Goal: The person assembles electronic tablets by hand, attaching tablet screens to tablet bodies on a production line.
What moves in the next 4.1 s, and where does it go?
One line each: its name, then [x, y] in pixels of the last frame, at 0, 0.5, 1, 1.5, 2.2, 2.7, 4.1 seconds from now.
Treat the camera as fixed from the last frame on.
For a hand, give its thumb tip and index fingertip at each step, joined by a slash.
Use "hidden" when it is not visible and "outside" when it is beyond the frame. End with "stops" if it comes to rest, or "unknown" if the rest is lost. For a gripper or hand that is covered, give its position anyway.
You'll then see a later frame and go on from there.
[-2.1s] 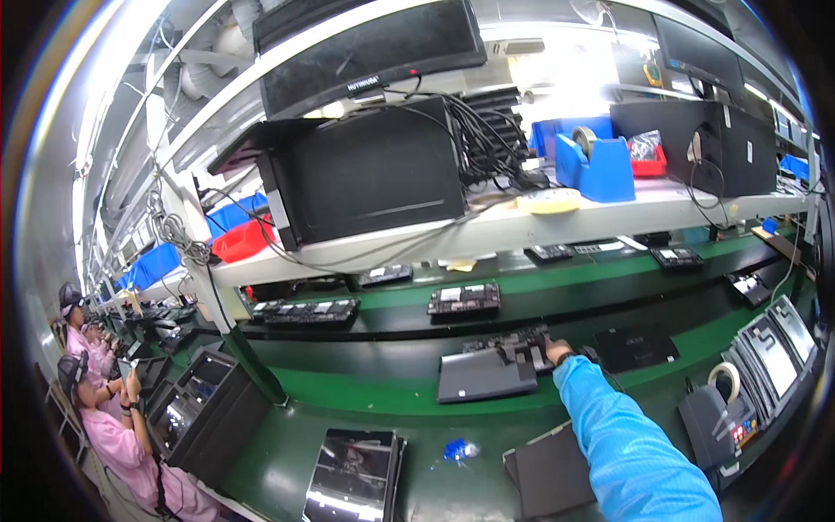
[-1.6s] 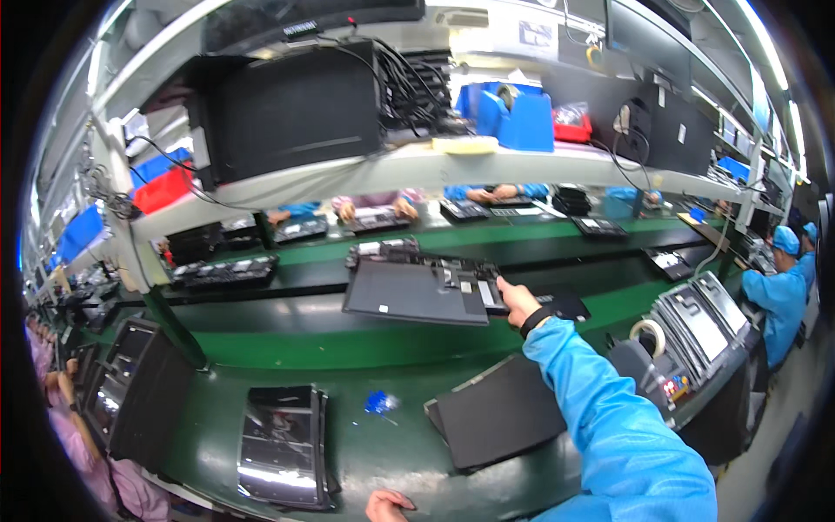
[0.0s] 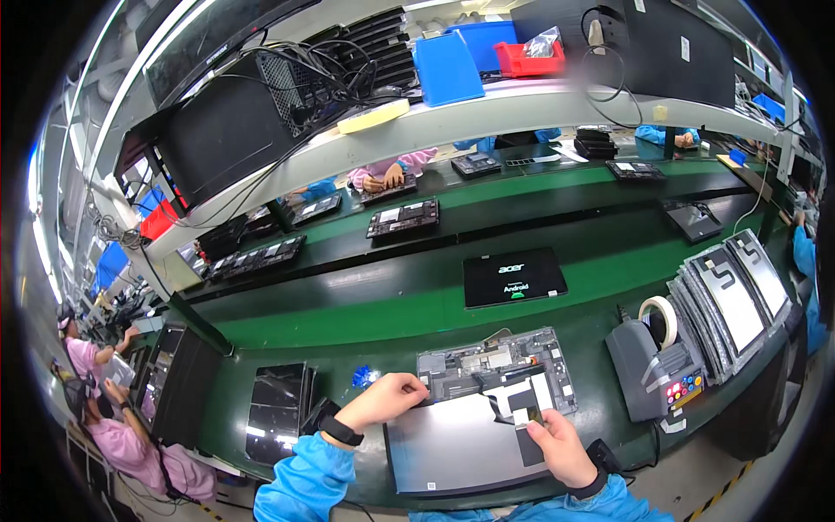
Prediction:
tablet screen panel: [467, 441] [467, 438] [472, 433] [469, 435] [499, 380] [489, 389] [479, 374]
tablet body with circuit boards: [496, 365] [496, 365] [496, 365] [496, 365] [496, 365] [491, 400] [478, 374]
left hand: [425, 393]/[424, 391] [435, 398]/[422, 401] [441, 390]/[433, 388] [348, 381]/[339, 379] [498, 338]/[482, 343] [418, 387]/[411, 396] [408, 364]/[401, 346]
right hand: [532, 424]/[526, 421] [532, 419]/[525, 417] [535, 417]/[528, 413] [542, 416]/[533, 413] [600, 352]/[571, 362] [556, 363]/[574, 356] [543, 349]/[559, 343]

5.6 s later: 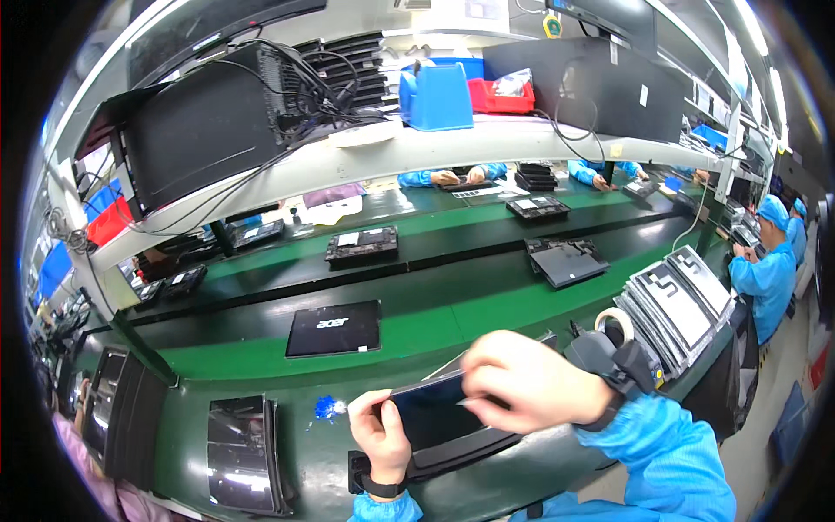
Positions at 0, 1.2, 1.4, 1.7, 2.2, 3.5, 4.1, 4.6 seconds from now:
tablet screen panel: [441, 410] [460, 401] [459, 399] [454, 411] [460, 409] [489, 393] [497, 400] [481, 435]
tablet body with circuit boards: [441, 410] [460, 401] [459, 399] [454, 411] [460, 409] hidden hidden hidden
left hand: [391, 404]/[381, 393] [399, 394]/[383, 387] [402, 391]/[382, 386] [404, 390]/[383, 385] [406, 392]/[388, 387] [421, 487]/[418, 470] [426, 497]/[425, 478] [441, 444]/[436, 425]
right hand: [499, 400]/[505, 387] [503, 370]/[509, 351] [499, 366]/[502, 347] [452, 398]/[428, 382] [437, 392]/[437, 370] [538, 392]/[532, 382] [543, 389]/[535, 382] [522, 428]/[514, 416]

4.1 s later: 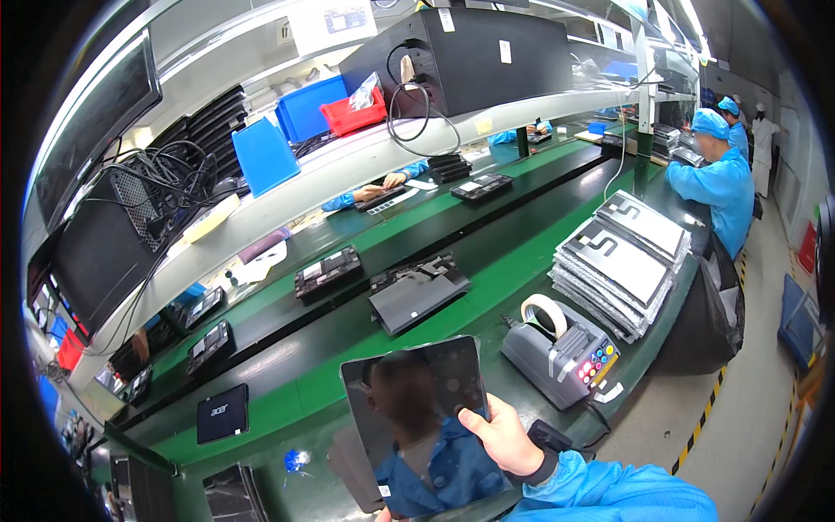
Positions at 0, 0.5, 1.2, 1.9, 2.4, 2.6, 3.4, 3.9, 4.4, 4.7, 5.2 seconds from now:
tablet screen panel: [424, 428] [407, 469] [398, 473] [419, 470] [425, 472] [420, 471] [389, 491] [361, 495] [394, 322] [385, 351] [373, 351]
tablet screen panel: [419, 300] [419, 300] [419, 300] [419, 300] [419, 300] [419, 300] [419, 300] [419, 300] [419, 300] [419, 300] [272, 376]
tablet body with circuit boards: [414, 273] [414, 273] [414, 273] [414, 273] [414, 273] [414, 273] [414, 273] [414, 273] [414, 273] [414, 273] [285, 343]
small piece of white tape: hidden hidden hidden [627, 373] [486, 415] [453, 410] [463, 418] [439, 399] hidden hidden hidden
left hand: outside/[387, 511] [372, 484]/[367, 466] [360, 483]/[362, 471] [359, 479]/[367, 472] [392, 479]/[391, 466] [392, 479]/[394, 469] [383, 485]/[388, 471] [371, 475]/[376, 458] outside/[337, 521] outside outside
right hand: [462, 411]/[456, 403] [448, 455]/[442, 443] [438, 435]/[426, 438] [626, 373]/[618, 386] [491, 417]/[497, 413] [459, 409]/[475, 404] [476, 420]/[456, 437] [466, 424]/[455, 428] [468, 290]/[472, 286] [466, 301]/[470, 283] [342, 337]/[362, 334]

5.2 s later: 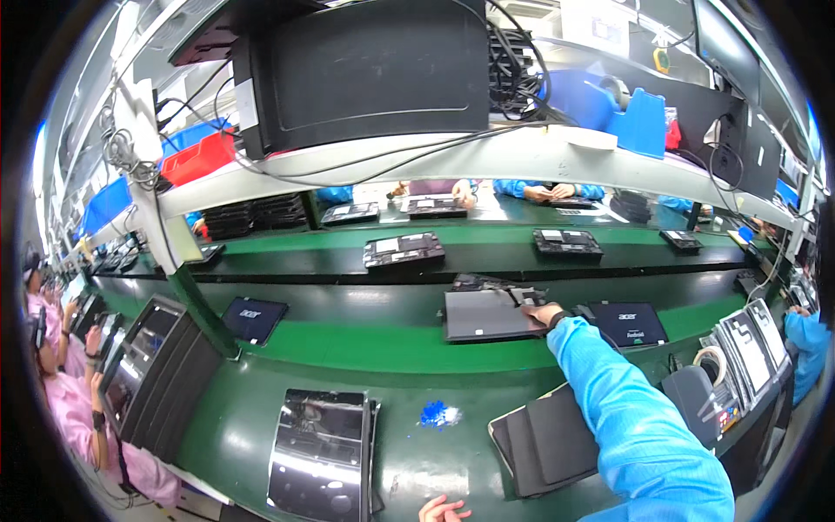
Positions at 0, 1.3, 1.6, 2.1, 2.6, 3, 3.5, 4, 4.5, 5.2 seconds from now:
tablet screen panel: [493, 316] [667, 480] [668, 457] [618, 469] [629, 470] [605, 471] [605, 473] [622, 472] [642, 463] [659, 386]
tablet body with circuit boards: [498, 288] [600, 405] stops
right hand: [518, 309]/[532, 315] [647, 424]/[650, 422] [635, 433]/[653, 435] [644, 447]/[655, 440] [629, 466]/[617, 464] [629, 464]/[618, 462] [624, 467]/[614, 462] [628, 465]/[622, 460] [632, 462]/[623, 456] [686, 404]/[660, 415]

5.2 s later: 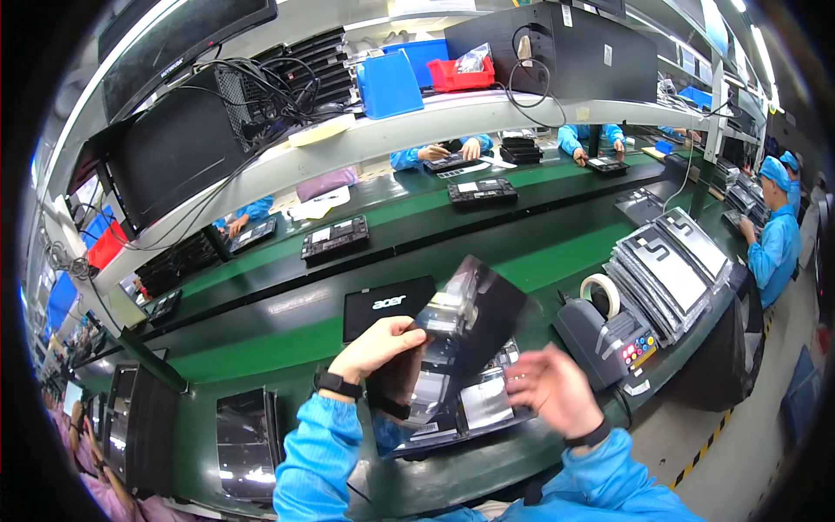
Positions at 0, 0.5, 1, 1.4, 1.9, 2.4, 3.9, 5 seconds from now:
tablet screen panel: [450, 342] [456, 392] [457, 390] [455, 391] [452, 361] [457, 365] [431, 381] [463, 347]
tablet body with circuit boards: [470, 407] [470, 407] [470, 407] [453, 402] [447, 361] [453, 363] [410, 383] hidden
left hand: [430, 334]/[424, 344] [370, 370]/[364, 385] [385, 403]/[380, 411] [386, 400]/[381, 412] [377, 394]/[367, 395] [366, 361]/[356, 357] [374, 355]/[365, 350] [355, 386]/[354, 378]
right hand: [550, 349]/[517, 364] [523, 362]/[525, 360] [521, 366]/[529, 358] [515, 363]/[533, 359] [522, 325]/[533, 315] [558, 347]/[567, 328] [407, 358]/[396, 345] [487, 378]/[491, 359]

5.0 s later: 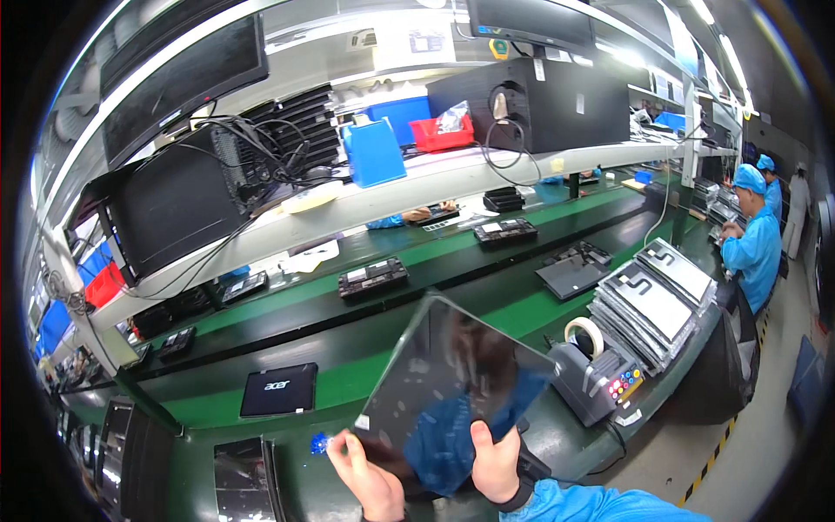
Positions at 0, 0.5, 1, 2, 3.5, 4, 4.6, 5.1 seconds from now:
tablet screen panel: [450, 398] [456, 463] [465, 483] [473, 483] [475, 479] [468, 478] [425, 473] [408, 463]
small piece of white tape: hidden hidden hidden hidden [511, 420] [501, 425] [426, 415] [402, 404]
left hand: [350, 438]/[349, 430] [395, 451]/[396, 437] [406, 471]/[410, 461] [409, 471]/[419, 472] [423, 475]/[426, 462] [415, 474]/[417, 463] [356, 464]/[365, 464] [344, 453]/[345, 439]
right hand: [475, 425]/[478, 408] [491, 450]/[499, 452] [514, 414]/[511, 442] [478, 460]/[456, 452] [520, 417]/[534, 411] [516, 415]/[508, 416] [549, 393]/[524, 394] [574, 360]/[544, 352]

